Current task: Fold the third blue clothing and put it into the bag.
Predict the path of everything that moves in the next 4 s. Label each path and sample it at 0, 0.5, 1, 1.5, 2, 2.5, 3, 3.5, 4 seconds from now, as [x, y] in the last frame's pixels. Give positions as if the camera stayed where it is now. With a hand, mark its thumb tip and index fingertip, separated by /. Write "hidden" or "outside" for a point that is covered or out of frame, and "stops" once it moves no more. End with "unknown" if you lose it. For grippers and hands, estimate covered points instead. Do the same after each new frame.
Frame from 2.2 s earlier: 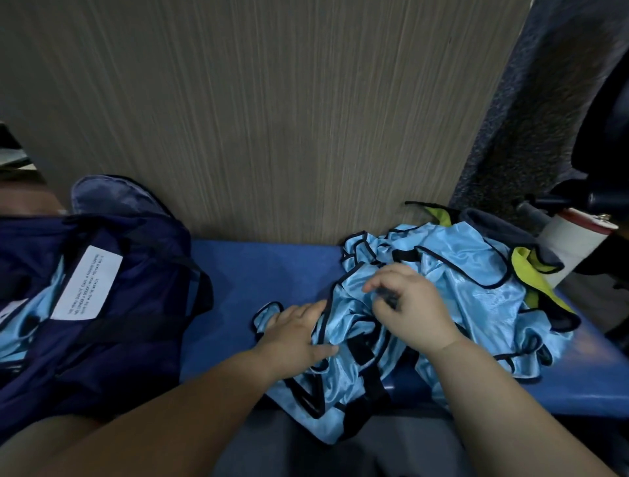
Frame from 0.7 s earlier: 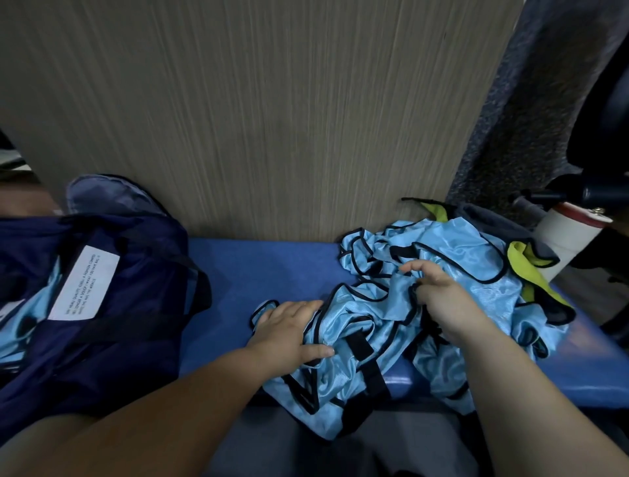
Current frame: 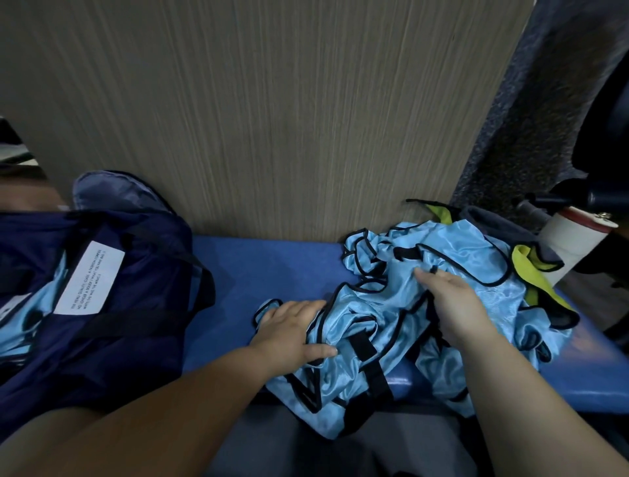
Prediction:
light blue sports vest with black trim: [354, 327] [351, 329] [339, 342] [313, 356] [319, 353] [325, 353] [328, 354] [331, 350] [337, 342]
left hand: [335, 346]/[323, 295] [290, 322]/[295, 287] [294, 289]/[293, 286] [318, 287]/[315, 279] [327, 270]/[331, 265] [320, 254]/[320, 261] [329, 280]/[339, 263] [341, 266]/[347, 249] [333, 241]/[354, 237]
right hand: [411, 269]/[417, 286] [437, 257]/[427, 255] [397, 279]/[394, 281] [320, 298]/[330, 294] [345, 288]/[345, 279] [363, 286]/[362, 279] [371, 295]/[361, 285] [381, 293]/[375, 283] [395, 275]/[384, 266]

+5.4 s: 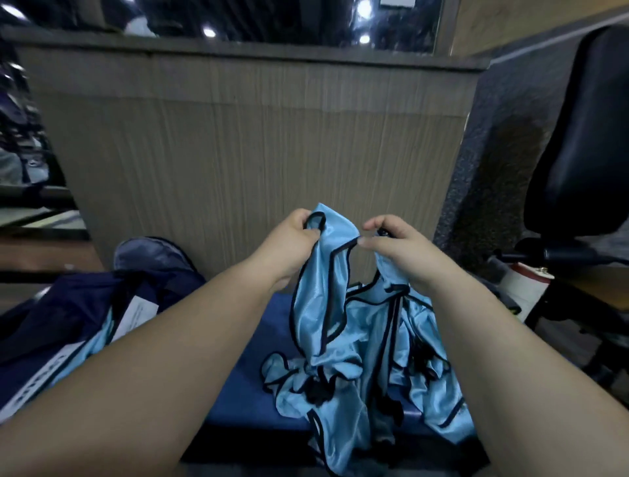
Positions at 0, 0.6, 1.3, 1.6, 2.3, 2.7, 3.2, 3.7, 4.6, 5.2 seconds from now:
light blue sports vest with black trim: [346, 344] [324, 329] [315, 303] [311, 297] [315, 293] [301, 278] [299, 289] [331, 302] [290, 293] [299, 304]
left hand: [316, 228]/[326, 223] [266, 174]/[261, 147] [242, 95]/[230, 87] [232, 79]/[216, 83] [260, 40]/[242, 60] [311, 35]/[293, 53] [282, 22]/[269, 51] [311, 106]/[311, 92] [160, 73]/[150, 83] [169, 65]/[178, 83]
right hand: [358, 242]/[360, 230] [417, 171]/[411, 146] [420, 83]/[433, 81] [416, 75]/[432, 78] [415, 20]/[392, 21] [324, 46]/[315, 33] [348, 67]/[327, 46] [335, 61]/[329, 67] [451, 112]/[462, 117] [418, 111]/[413, 115]

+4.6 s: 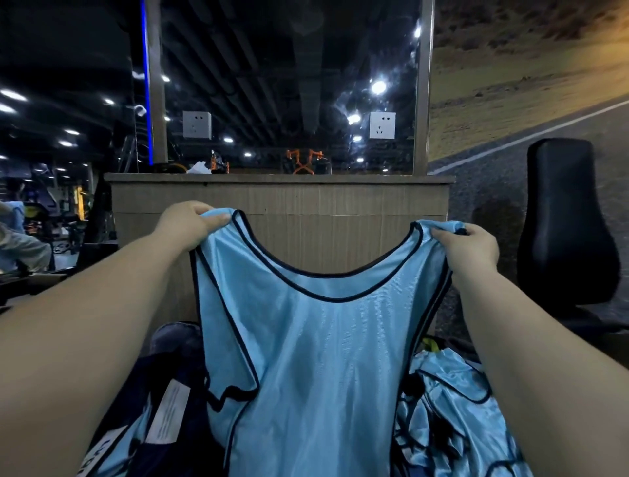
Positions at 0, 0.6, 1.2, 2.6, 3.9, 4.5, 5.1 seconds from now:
light blue sports vest with black trim: [319, 369] [328, 378] [329, 388] [340, 381] [354, 383] [358, 383] [365, 373]
left hand: [231, 213]/[220, 216] [236, 207]/[240, 216] [285, 231]/[276, 236] [317, 213]/[325, 236] [333, 346]/[334, 332] [356, 344]/[341, 327] [339, 352]/[346, 331]
right hand: [427, 227]/[436, 229] [404, 229]/[401, 232] [377, 240]/[387, 244] [326, 257]/[319, 234] [362, 207]/[360, 208] [354, 212]/[350, 211] [378, 203]/[378, 206]

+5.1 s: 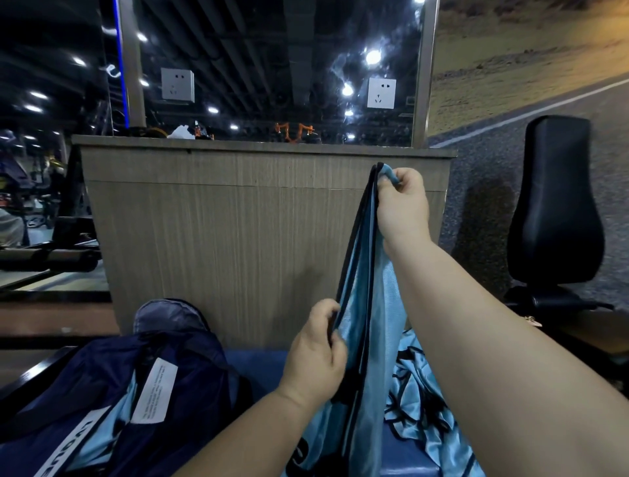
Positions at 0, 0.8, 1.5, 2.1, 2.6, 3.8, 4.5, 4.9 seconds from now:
light blue sports vest with black trim: [366, 354] [362, 362] [321, 385] [348, 373] [340, 335] [315, 424] [320, 407] [324, 407]
left hand: [337, 331]/[345, 310] [337, 343]/[317, 342] [328, 321]/[331, 317] [361, 350]/[329, 311] [304, 342]/[303, 329] [314, 397]/[314, 382] [383, 415]/[369, 391] [394, 413]/[381, 385]
right hand: [383, 172]/[384, 176] [411, 184]/[412, 186] [319, 292]/[321, 274] [338, 265]/[345, 267] [380, 231]/[385, 232] [394, 358]/[397, 340] [455, 358]/[475, 357] [468, 358]/[475, 352]

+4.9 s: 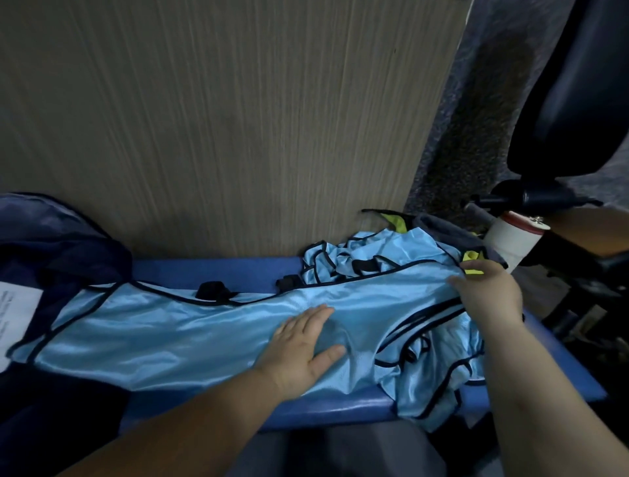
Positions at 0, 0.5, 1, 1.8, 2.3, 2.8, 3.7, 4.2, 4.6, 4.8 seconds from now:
light blue sports vest with black trim: [255, 334] [262, 333] [252, 335] [252, 335] [253, 339] [268, 340] [277, 343] [257, 351] [260, 358] [262, 357]
left hand: [345, 345]/[333, 305] [369, 332]/[362, 332] [355, 320]/[353, 326] [363, 356]/[362, 323] [407, 394]/[395, 324] [454, 376]/[417, 373] [365, 346]/[340, 299] [296, 251]/[328, 274] [304, 303]/[284, 300] [266, 309]/[267, 303]
right hand: [452, 272]/[461, 264] [455, 267]/[461, 257] [414, 266]/[425, 260] [385, 325]/[387, 327] [426, 318]/[442, 316] [457, 285]/[450, 285] [440, 275]/[444, 243] [309, 293]/[319, 250] [337, 288]/[328, 264] [350, 297]/[343, 289]

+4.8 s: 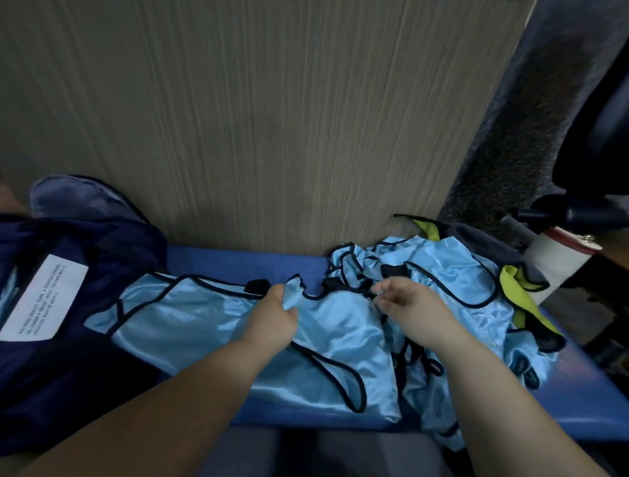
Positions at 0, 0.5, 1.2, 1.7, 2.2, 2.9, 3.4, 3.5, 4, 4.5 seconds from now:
light blue sports vest with black trim: [285, 352] [272, 347] [271, 347] [277, 344] [279, 347] [360, 331] [296, 361] [282, 357] [274, 348] [281, 359]
left hand: [292, 305]/[293, 299] [259, 317]/[252, 282] [254, 313]/[247, 275] [249, 308]/[256, 289] [328, 352]/[321, 314] [357, 368]/[362, 328] [251, 275]/[276, 292] [238, 273]/[266, 296] [233, 310]/[237, 287] [253, 318]/[260, 283]
right hand: [379, 301]/[372, 292] [354, 305]/[352, 281] [357, 322]/[380, 307] [376, 318]/[383, 296] [363, 356]/[383, 336] [426, 275]/[417, 272] [303, 294]/[301, 279] [265, 309]/[275, 277] [221, 397]/[215, 328] [272, 349]/[284, 299]

